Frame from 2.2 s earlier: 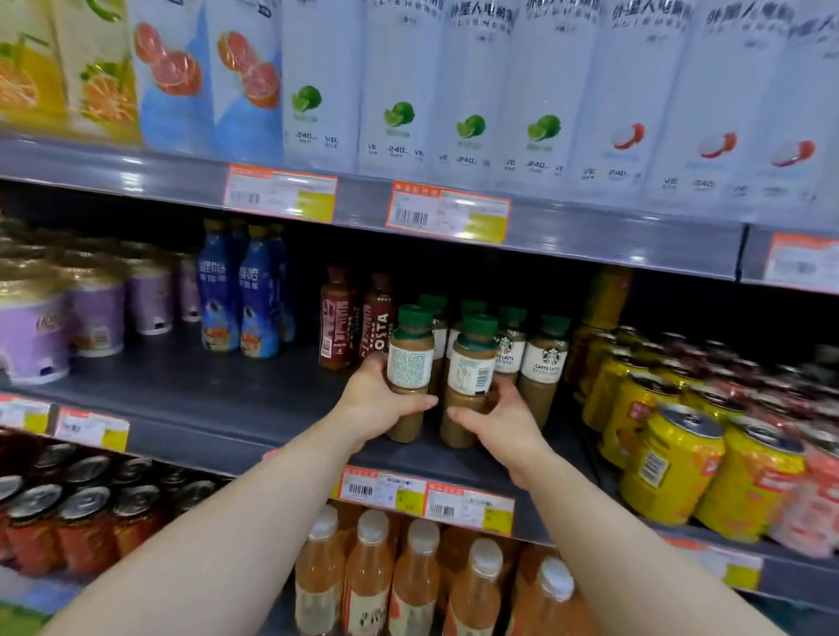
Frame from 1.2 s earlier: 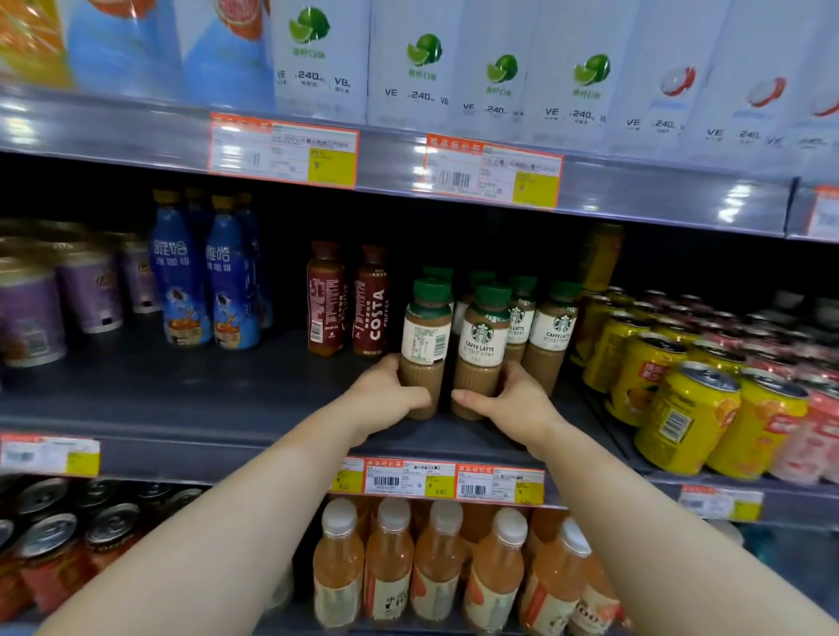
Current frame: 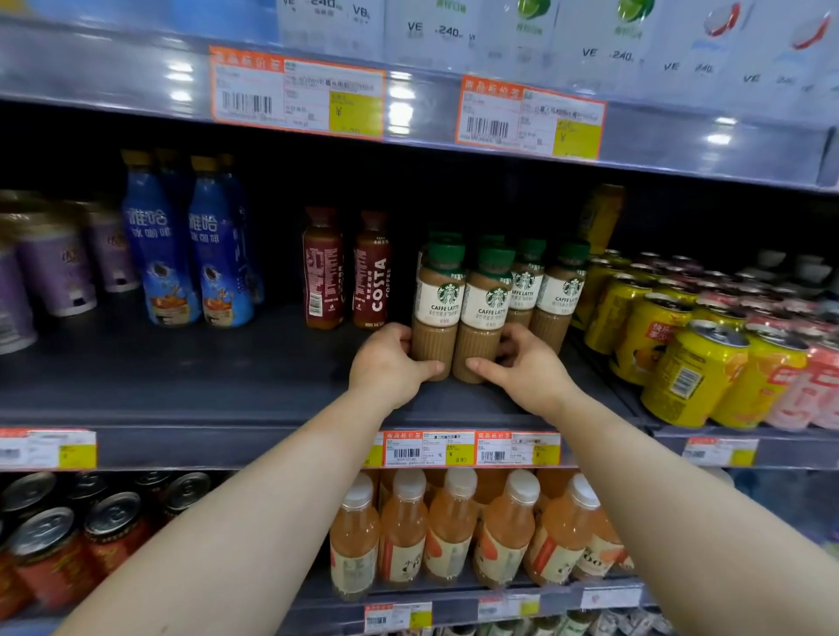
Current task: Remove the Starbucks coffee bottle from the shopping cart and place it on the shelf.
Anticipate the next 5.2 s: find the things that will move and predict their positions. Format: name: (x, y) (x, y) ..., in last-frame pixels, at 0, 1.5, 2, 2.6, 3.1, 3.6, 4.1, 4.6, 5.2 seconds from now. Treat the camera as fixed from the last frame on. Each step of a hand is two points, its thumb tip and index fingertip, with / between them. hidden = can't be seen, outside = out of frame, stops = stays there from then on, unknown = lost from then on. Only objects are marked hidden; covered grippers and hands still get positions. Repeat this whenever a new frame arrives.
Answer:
Starbucks latte bottle with green cap: (438, 309) hidden hidden hidden hidden hidden hidden hidden (432, 293)
left hand: (445, 365)/(414, 334) outside outside outside outside outside outside outside outside
right hand: (467, 362)/(485, 333) outside outside outside outside outside outside outside outside

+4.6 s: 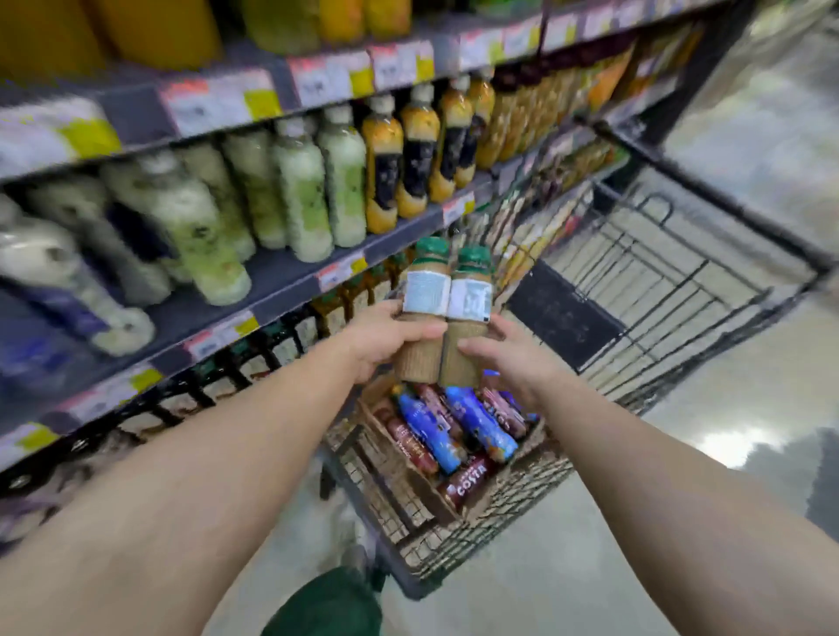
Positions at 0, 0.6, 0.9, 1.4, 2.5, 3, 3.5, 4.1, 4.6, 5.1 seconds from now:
Starbucks latte bottle with green cap: (423, 309) outside hidden hidden hidden hidden hidden hidden hidden hidden
Starbucks latte bottle with green cap: (468, 315) outside hidden hidden hidden hidden hidden hidden hidden hidden

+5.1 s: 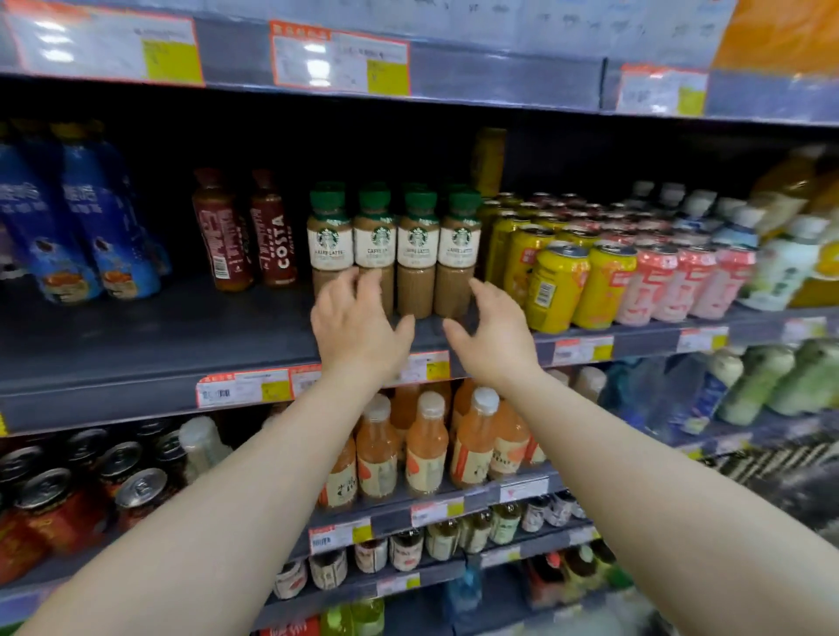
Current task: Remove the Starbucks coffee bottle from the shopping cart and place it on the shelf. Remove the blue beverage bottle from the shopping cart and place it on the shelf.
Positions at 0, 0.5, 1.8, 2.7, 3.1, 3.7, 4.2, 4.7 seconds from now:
left hand: (408, 312)/(371, 266) (827, 542)/(760, 439) outside outside outside outside outside outside
right hand: (443, 317)/(469, 276) outside outside outside outside outside outside outside

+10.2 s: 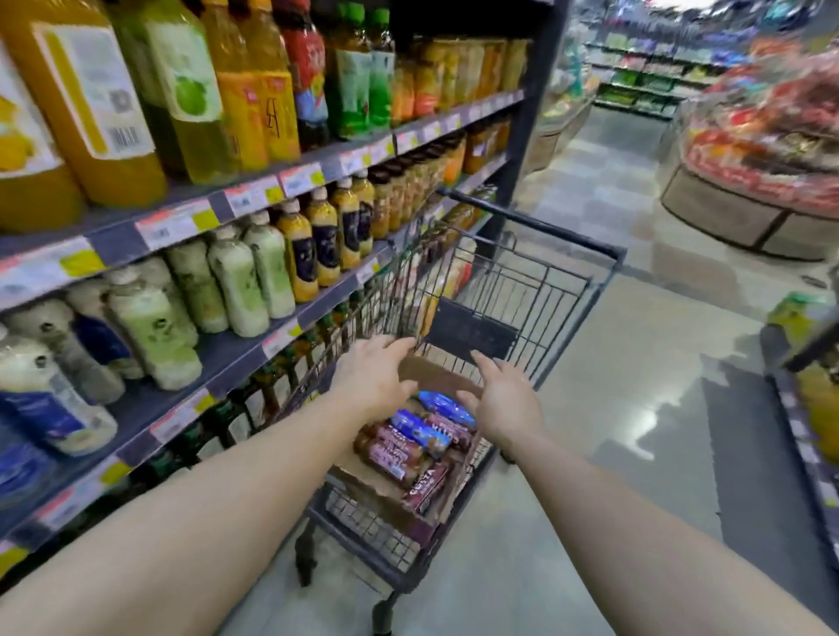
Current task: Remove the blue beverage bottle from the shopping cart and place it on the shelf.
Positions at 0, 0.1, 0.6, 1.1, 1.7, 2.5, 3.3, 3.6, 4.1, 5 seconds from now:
blue beverage bottle with yellow cap: (419, 430) (419, 430) (419, 430) (419, 430) (411, 427) (393, 436) (388, 412) (381, 378) (193, 476) hidden
blue beverage bottle with yellow cap: (447, 408) (447, 408) (447, 408) (447, 408) (447, 408) (436, 401) (428, 380) (417, 367) (270, 450) hidden
left hand: (419, 379)/(411, 332) (417, 371)/(409, 331) (393, 385)/(382, 362) (387, 422)/(376, 411) (406, 424)/(393, 424) (415, 431)/(405, 438) (405, 416)/(399, 417) (401, 393)/(394, 389) (241, 513)/(235, 489) unknown
right hand: (460, 389)/(477, 346) (465, 378)/(479, 339) (434, 391)/(443, 369) (423, 433)/(432, 414) (424, 438)/(435, 432) (448, 415)/(455, 396) (428, 400)/(436, 387) (411, 395)/(422, 382) (262, 515)/(256, 488) unknown

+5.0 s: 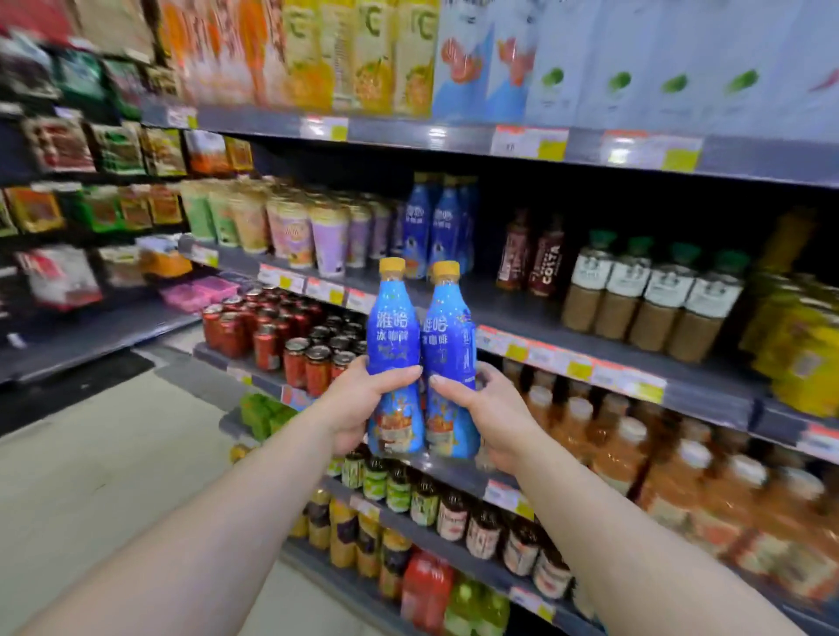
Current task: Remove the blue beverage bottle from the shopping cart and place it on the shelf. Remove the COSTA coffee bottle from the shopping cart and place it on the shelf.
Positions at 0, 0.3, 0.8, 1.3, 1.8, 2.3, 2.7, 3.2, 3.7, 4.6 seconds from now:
blue beverage bottle with yellow cap: (393, 358) (383, 255) (394, 233) (410, 236) (414, 235) (401, 230) (401, 230) hidden hidden hidden
blue beverage bottle with yellow cap: (448, 359) (447, 256) (427, 237) (434, 237) (434, 233) (423, 229) (423, 229) hidden hidden hidden
left hand: (420, 378)/(422, 365) (407, 272)/(387, 259) (402, 250)/(393, 234) (400, 278)/(396, 260) (403, 276)/(400, 260) (407, 263)/(390, 238) (656, 486)/(657, 430) unknown
right hand: (426, 383)/(440, 370) (432, 284)/(447, 262) (418, 260)/(432, 239) (414, 273)/(445, 261) (418, 273)/(445, 258) (431, 276)/(463, 259) (681, 482)/(739, 450) unknown

